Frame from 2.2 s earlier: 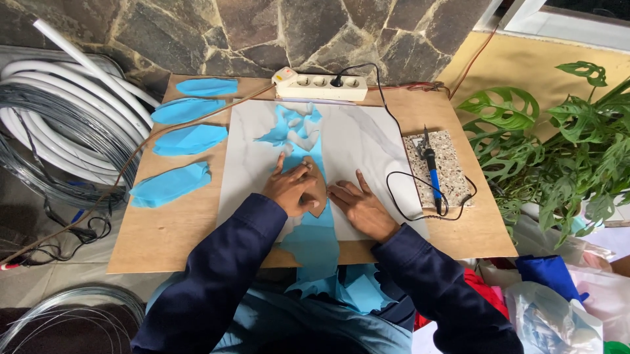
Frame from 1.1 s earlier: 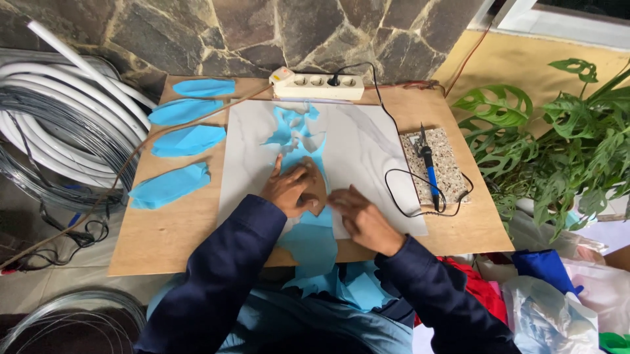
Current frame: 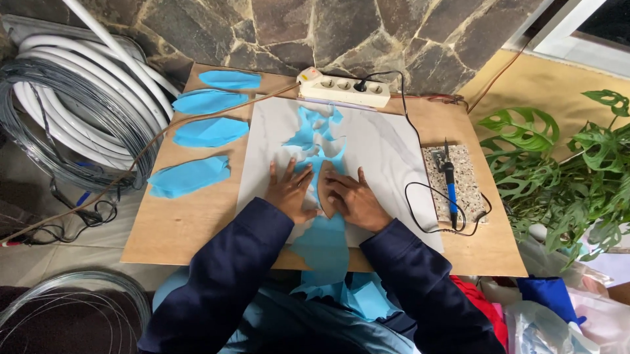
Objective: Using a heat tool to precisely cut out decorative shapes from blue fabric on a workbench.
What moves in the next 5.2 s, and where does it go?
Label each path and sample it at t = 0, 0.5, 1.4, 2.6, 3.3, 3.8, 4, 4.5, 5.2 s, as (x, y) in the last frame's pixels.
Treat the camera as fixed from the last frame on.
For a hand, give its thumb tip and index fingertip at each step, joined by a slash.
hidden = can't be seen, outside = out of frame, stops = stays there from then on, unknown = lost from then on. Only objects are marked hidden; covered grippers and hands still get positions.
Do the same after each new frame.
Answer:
blue-handled soldering iron: (450, 181) (450, 181) (456, 189) (401, 180) (346, 172) (340, 171) (340, 173) (340, 181) (349, 183)
left hand: (318, 212)/(312, 172) (324, 209)/(329, 191) (334, 205)/(327, 197) (330, 195)/(320, 158) (326, 195)/(315, 155) stops
right hand: (329, 200)/(326, 189) (330, 201)/(329, 189) (465, 190)/(457, 189) (389, 177)/(390, 165) (331, 171)/(336, 164) (324, 171)/(330, 165) (322, 172)/(329, 167) (323, 179)/(329, 177) (332, 179)/(337, 177)

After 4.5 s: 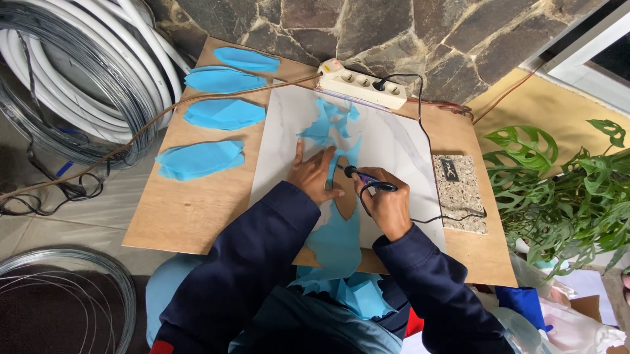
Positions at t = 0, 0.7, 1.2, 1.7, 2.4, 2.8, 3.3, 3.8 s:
blue-handled soldering iron: (367, 179) (376, 181) (370, 169) (374, 181) (371, 187) (371, 190) (371, 190) (422, 206)
left hand: (342, 191)/(336, 147) (342, 193)/(333, 148) (341, 194)/(333, 147) (343, 194)/(335, 150) (343, 194)/(334, 150) (342, 194)/(334, 150) (344, 194)/(334, 150) (345, 191)/(338, 172)
right hand: (353, 175)/(359, 173) (362, 176)/(367, 174) (356, 164)/(362, 164) (362, 176)/(366, 176) (360, 182)/(364, 182) (361, 187)/(366, 186) (361, 185)/(365, 184) (414, 196)/(414, 196)

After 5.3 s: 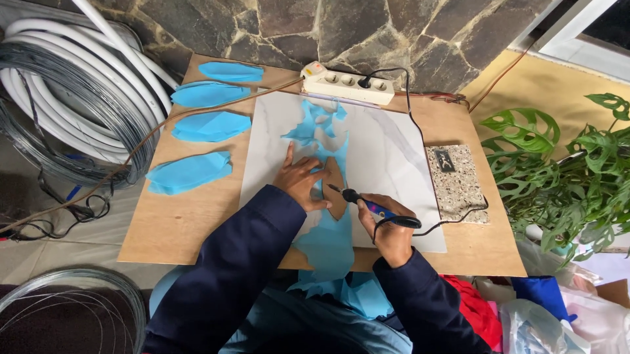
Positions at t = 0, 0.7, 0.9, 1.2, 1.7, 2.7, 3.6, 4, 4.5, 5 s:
blue-handled soldering iron: (372, 206) (353, 203) (351, 203) (350, 204) (353, 207) (360, 215) (369, 220) (357, 210) (353, 210) (365, 220)
right hand: (359, 200)/(363, 198) (341, 198)/(347, 194) (340, 197)/(345, 194) (337, 197)/(342, 194) (341, 202)/(346, 200) (347, 209)/(352, 205) (355, 216)/(360, 214) (345, 204)/(349, 200) (340, 203)/(345, 201) (348, 215)/(356, 213)

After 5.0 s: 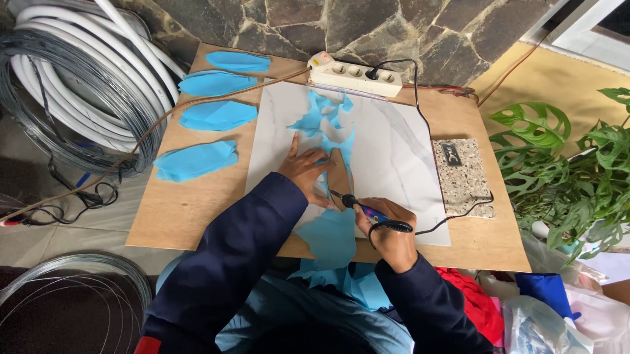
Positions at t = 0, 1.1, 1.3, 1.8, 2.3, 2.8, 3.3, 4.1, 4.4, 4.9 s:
blue-handled soldering iron: (369, 211) (469, 175) (468, 178) (464, 175) stops
brown cardboard petal template: (339, 180) (336, 179) (336, 179) (338, 177) (337, 178) (342, 178) (338, 163) (396, 248) (390, 251) (399, 243)
long blue fabric strip with cutouts: (333, 217) (333, 217) (333, 217) (333, 217) (325, 211) (325, 210) (326, 210) (345, 224) stops
left hand: (333, 206)/(333, 165) (334, 195)/(334, 168) (333, 194)/(335, 167) (332, 197)/(335, 168) (326, 183)/(319, 163) (331, 178)/(322, 146) (322, 182)/(314, 159) (378, 256)/(390, 247) (365, 275)/(369, 264) (340, 244)/(345, 246)
right hand: (353, 205)/(360, 204) (469, 182)/(463, 174) (472, 182)/(465, 173) (363, 207)/(352, 197) (337, 192)/(335, 183) (364, 171)/(359, 165) (332, 174)/(353, 162) (407, 248)/(380, 251) (377, 267)/(369, 264) (378, 264)/(368, 263)

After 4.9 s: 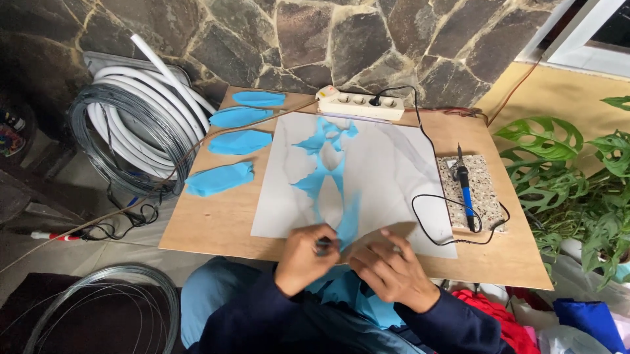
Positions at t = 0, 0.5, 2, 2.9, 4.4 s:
brown cardboard petal template: (379, 239) (383, 233) (357, 217) stops
blue fabric petal: (348, 224) (283, 208) (211, 166) (216, 176) (217, 176)
left hand: (332, 245)/(336, 246) (288, 224)/(279, 230) (202, 166)/(192, 172) (252, 169)/(237, 168) (235, 172)/(237, 170)
right hand: (360, 259)/(352, 258) (383, 243)/(367, 238) (360, 243)/(352, 233) (375, 255)/(369, 247) (377, 258)/(372, 249)

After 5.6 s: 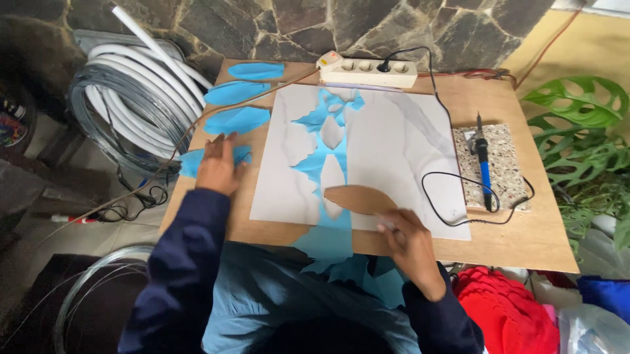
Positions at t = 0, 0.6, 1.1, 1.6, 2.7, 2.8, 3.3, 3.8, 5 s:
brown cardboard petal template: (361, 201) (387, 185) (418, 195) (376, 187) (344, 175) (344, 175) (355, 162) (351, 167) (342, 173)
long blue fabric strip with cutouts: (332, 220) (333, 215) (345, 177) (331, 183) (331, 183) (331, 183) (335, 187) (336, 202) (336, 202)
left hand: (244, 165)/(234, 134) (332, 215)/(332, 188) (345, 148)/(339, 121) (311, 123)/(314, 116) (329, 178)/(334, 160) (329, 177)/(332, 161) (335, 193)/(330, 151) (334, 200)/(328, 150) (336, 199)/(330, 152)
right hand: (378, 222)/(377, 213) (395, 198)/(404, 197) (422, 211)/(429, 203) (382, 201)/(386, 194) (370, 195)/(355, 182) (350, 203)/(336, 182) (368, 183)/(360, 172) (354, 131)/(344, 129) (335, 199)/(338, 178)

